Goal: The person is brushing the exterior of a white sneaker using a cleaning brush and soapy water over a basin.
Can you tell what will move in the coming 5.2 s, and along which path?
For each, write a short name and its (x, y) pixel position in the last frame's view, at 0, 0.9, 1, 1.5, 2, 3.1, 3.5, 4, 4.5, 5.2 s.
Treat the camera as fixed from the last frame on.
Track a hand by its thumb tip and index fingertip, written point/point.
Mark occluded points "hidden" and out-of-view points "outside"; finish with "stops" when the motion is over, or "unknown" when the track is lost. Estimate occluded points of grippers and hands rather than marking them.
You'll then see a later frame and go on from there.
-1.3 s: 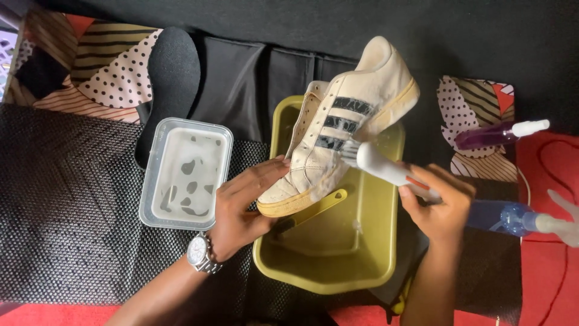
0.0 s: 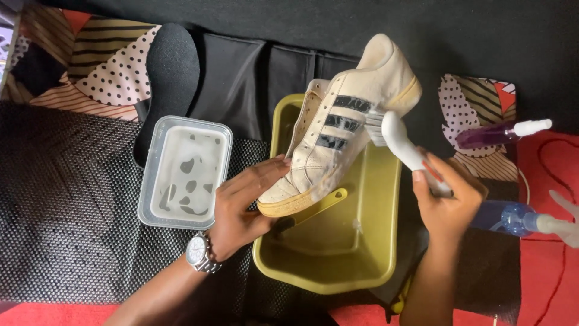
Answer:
white cleaning brush: (409, 154) (409, 153) (397, 164) (398, 162) (390, 175) (411, 152) (405, 157) (393, 169) (394, 170) (387, 180)
right hand: (418, 167)/(423, 155) (417, 168)/(426, 159) (407, 177)/(415, 168) (408, 173)/(417, 162) (398, 183)/(405, 168) (417, 168)/(425, 153) (414, 174)/(422, 163) (405, 176)/(410, 164) (408, 182)/(413, 169) (398, 191)/(404, 172)

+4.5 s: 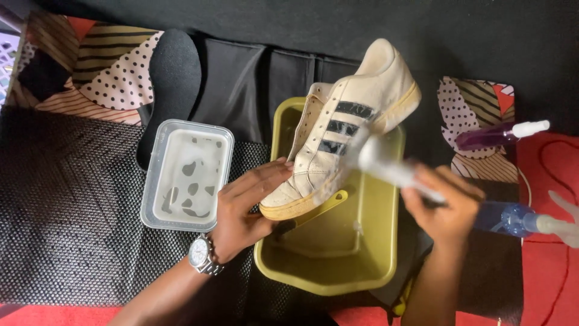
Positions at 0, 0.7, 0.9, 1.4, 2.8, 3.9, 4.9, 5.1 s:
white sneaker with black stripes: (344, 131) (344, 131) (343, 130) (344, 131) (345, 131) (346, 136) (344, 148) (343, 147)
white cleaning brush: (394, 172) (387, 182) (410, 156) (393, 167) (429, 148) (413, 154) (342, 231) (365, 204)
left hand: (292, 205)/(289, 173) (283, 204)/(289, 173) (284, 203)/(289, 174) (289, 203)/(289, 174) (292, 204)/(292, 174) (283, 202)/(296, 178) (288, 214)/(295, 187) (291, 210)/(292, 186)
right hand: (408, 183)/(413, 171) (399, 192)/(404, 174) (415, 173)/(423, 158) (405, 179)/(412, 165) (434, 162)/(448, 148) (416, 173)/(432, 154) (368, 231)/(362, 212) (388, 213)/(389, 202)

